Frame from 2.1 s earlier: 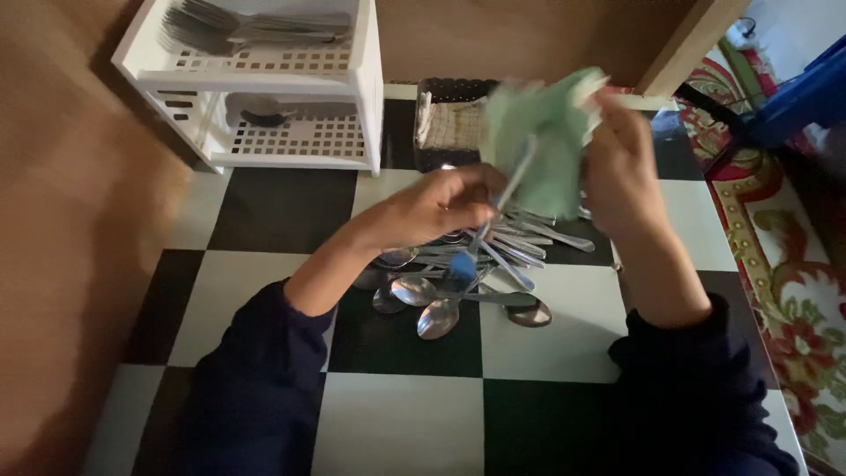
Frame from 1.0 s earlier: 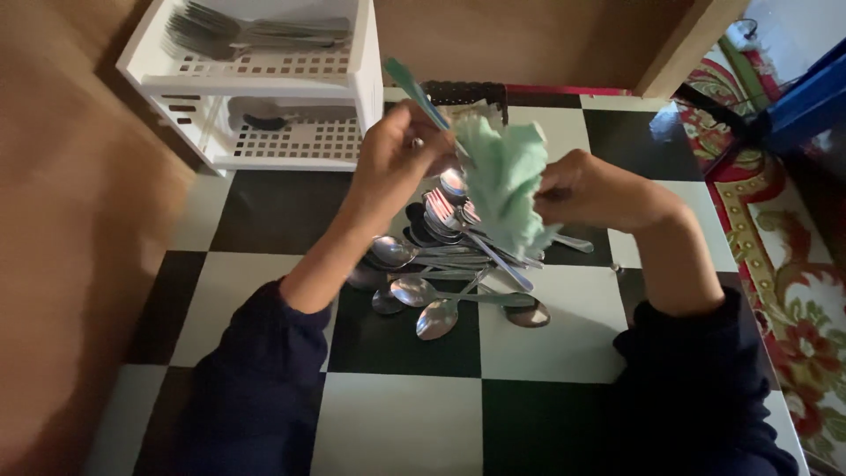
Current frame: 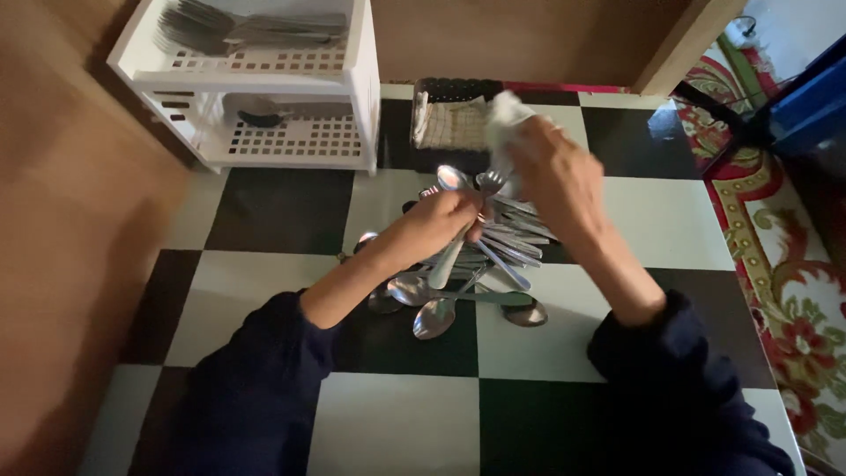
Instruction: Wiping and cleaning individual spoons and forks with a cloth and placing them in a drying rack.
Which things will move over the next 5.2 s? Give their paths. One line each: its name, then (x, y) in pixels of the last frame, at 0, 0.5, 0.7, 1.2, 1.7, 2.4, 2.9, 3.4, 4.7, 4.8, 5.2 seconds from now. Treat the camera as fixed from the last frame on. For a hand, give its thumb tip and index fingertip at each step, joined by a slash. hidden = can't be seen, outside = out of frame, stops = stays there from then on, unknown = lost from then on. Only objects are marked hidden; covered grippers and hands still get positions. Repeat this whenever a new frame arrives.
light green cloth: (509, 130) (475, 197) (478, 207) (516, 233) (544, 213) (552, 201) (548, 208) (545, 197) (497, 190) (498, 202) (494, 169)
metal fork: (465, 227) (459, 173) (447, 172) (465, 187) (365, 107) outside (241, 37) hidden hidden hidden hidden
metal fork: hidden hidden hidden hidden (492, 233) (492, 233) (492, 233) (492, 233) (479, 229) (486, 237) (478, 224)
left hand: (479, 206)/(487, 221) (459, 177)/(459, 178) (459, 190)/(452, 183) (471, 199)/(474, 195) (400, 183)/(417, 174) outside (247, 36)/(242, 42) (452, 202)/(450, 194) (499, 161)/(492, 148) (501, 172)/(497, 156) (461, 233)/(451, 233)
right hand: (519, 166)/(508, 145) (486, 199)/(490, 181) (492, 205)/(488, 188) (529, 199)/(526, 187) (566, 200)/(554, 182) (592, 207)/(559, 189) (563, 200)/(558, 188) (558, 189)/(555, 169) (498, 191)/(497, 160) (495, 205)/(488, 187) (510, 149)/(489, 165)

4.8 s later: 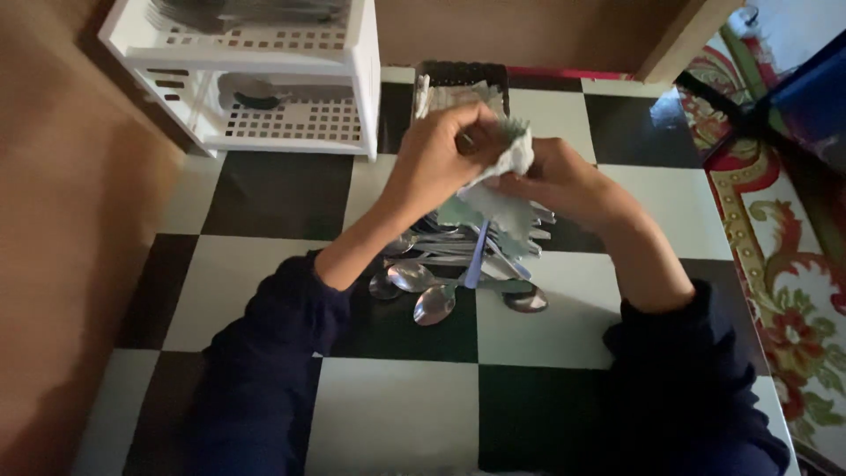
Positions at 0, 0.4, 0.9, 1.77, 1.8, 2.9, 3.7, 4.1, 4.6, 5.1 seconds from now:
light green cloth: (500, 182) (496, 148) (523, 144) (522, 108) (531, 108) (510, 157) (592, 76) (462, 192) (493, 193) (484, 186)
metal fork: (486, 218) (478, 205) (496, 185) (490, 183) (492, 182) (467, 142) (474, 181) (438, 128) (448, 119) (447, 117)
left hand: (503, 152)/(500, 134) (460, 214)/(450, 214) (495, 211)/(468, 211) (490, 198)/(466, 206) (493, 201)/(468, 208) (492, 211)/(472, 212) (475, 178)/(474, 173) (446, 127)/(444, 136) (454, 119)/(450, 118) (459, 122)/(455, 120)
right hand: (496, 185)/(489, 167) (514, 128)/(492, 144) (528, 118)/(512, 146) (538, 162)/(534, 99) (545, 156)/(547, 90) (502, 172)/(526, 192) (588, 88)/(588, 93) (509, 207)/(472, 182) (506, 191)/(515, 168) (483, 172)/(487, 168)

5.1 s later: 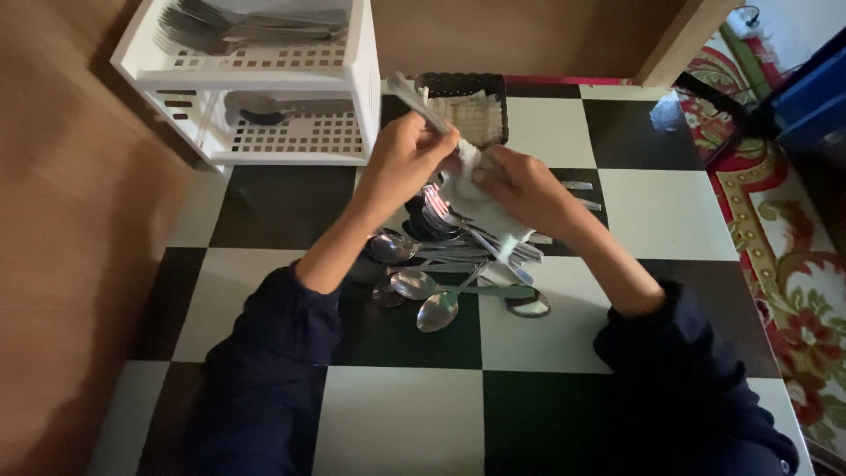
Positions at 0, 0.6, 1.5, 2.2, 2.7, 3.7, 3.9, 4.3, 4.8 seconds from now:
light green cloth: (481, 196) (510, 204) (508, 140) (501, 182) (499, 199) (481, 193) (492, 206) (510, 225) (541, 156)
metal fork: (443, 130) (461, 171) (504, 162) (466, 156) (471, 165) (459, 133) (468, 137) (464, 167) (458, 202)
left hand: (455, 135)/(451, 133) (476, 178)/(460, 182) (501, 189)/(511, 203) (467, 166)/(482, 146) (474, 167)/(483, 161) (463, 146)/(462, 139) (481, 141)/(468, 147) (468, 192)/(457, 184) (469, 187)/(473, 202)
right hand: (480, 182)/(484, 178) (504, 177)/(516, 171) (515, 132)/(498, 138) (510, 181)/(508, 179) (516, 192)/(513, 188) (481, 189)/(488, 170) (483, 204)/(493, 188) (508, 219)/(512, 207) (541, 126)/(537, 156)

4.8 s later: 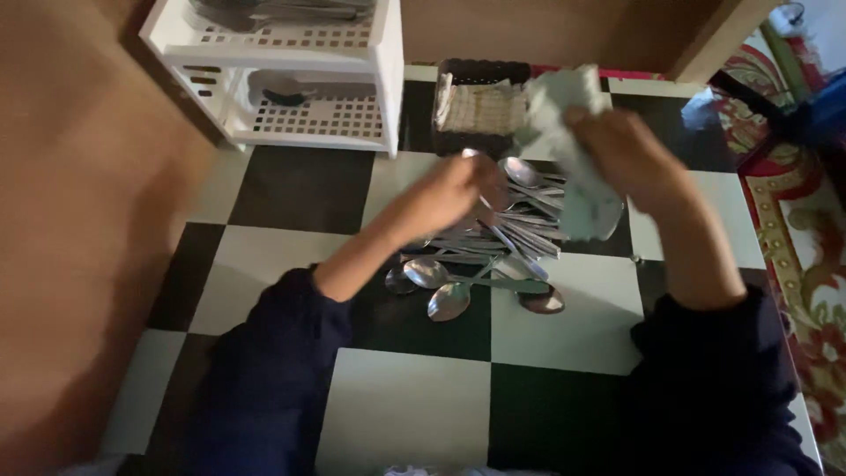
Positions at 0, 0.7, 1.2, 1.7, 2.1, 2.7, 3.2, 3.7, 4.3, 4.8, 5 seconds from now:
light green cloth: (571, 148) (508, 208) (517, 210) (510, 205) (531, 187) (534, 184) (533, 185) (535, 179) (539, 169) (581, 147) (602, 146)
metal fork: (482, 192) (455, 161) (429, 191) (402, 181) (342, 155) outside outside outside hidden hidden hidden
left hand: (495, 176)/(498, 192) (453, 191)/(464, 179) (460, 202)/(459, 201) (432, 186)/(433, 175) (365, 153)/(367, 145) outside outside outside outside (529, 201)/(518, 194) (500, 220)/(498, 212)
right hand: (574, 116)/(566, 148) (499, 203)/(514, 205) (501, 189)/(494, 202) (504, 171)/(491, 191) (525, 154)/(523, 185) (527, 146)/(529, 183) (519, 150)/(531, 176) (524, 143)/(537, 172) (530, 137)/(533, 174) (603, 105)/(583, 115) (612, 109)/(602, 114)

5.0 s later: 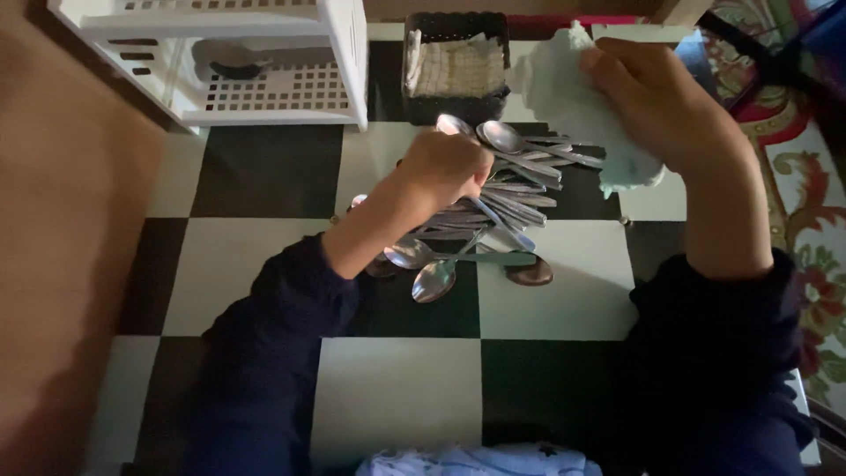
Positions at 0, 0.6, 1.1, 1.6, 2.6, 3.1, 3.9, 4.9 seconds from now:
light green cloth: (579, 106) (549, 126) (520, 93) (496, 132) (503, 139) (514, 114) (536, 115) (573, 102)
metal spoon: (486, 210) (492, 211) (451, 66) (451, 87) (467, 148) (472, 125) (479, 149) (504, 158)
left hand: (476, 193)/(474, 184) (510, 196)/(515, 190) (443, 51)/(444, 39) (438, 67)/(409, 77) (458, 154)/(460, 172) (462, 118)/(453, 145) (472, 163)/(466, 172) (492, 170)/(480, 186)
right hand: (589, 62)/(578, 69) (554, 86)/(565, 106) (570, 61)/(577, 60) (515, 98)/(512, 116) (517, 84)/(509, 126) (551, 65)/(519, 101) (538, 76)/(527, 112) (623, 32)/(573, 50)

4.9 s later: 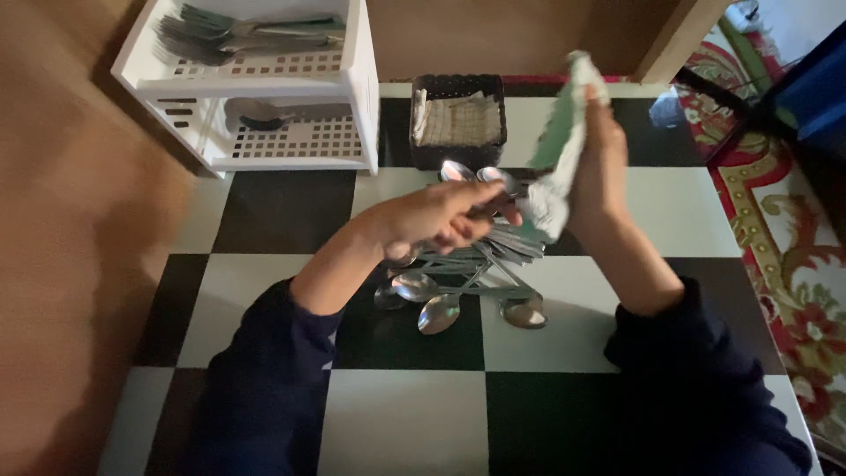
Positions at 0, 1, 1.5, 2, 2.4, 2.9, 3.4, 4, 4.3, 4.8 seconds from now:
light green cloth: (560, 148) (494, 187) (506, 158) (506, 166) (525, 148) (475, 147) (490, 184) (544, 223) (592, 164) (460, 165)
metal spoon: (502, 196) (474, 171) (499, 145) (486, 147) (501, 148) (469, 138) (478, 138) (497, 184) (457, 207) (442, 140)
left hand: (491, 206)/(481, 221) (465, 174)/(449, 183) (477, 179)/(473, 165) (492, 220)/(484, 232) (490, 187)/(494, 198) (496, 187)/(506, 196) (461, 186)/(469, 166) (483, 210)/(476, 193) (470, 202)/(472, 197) (436, 148)/(450, 135)
right hand: (599, 92)/(559, 106) (508, 162)/(515, 135) (496, 148)/(475, 158) (496, 180)/(501, 182) (519, 146)/(539, 124) (510, 144)/(498, 160) (511, 169)/(511, 163) (532, 193)/(523, 182) (605, 125)/(607, 112) (482, 209)/(472, 196)

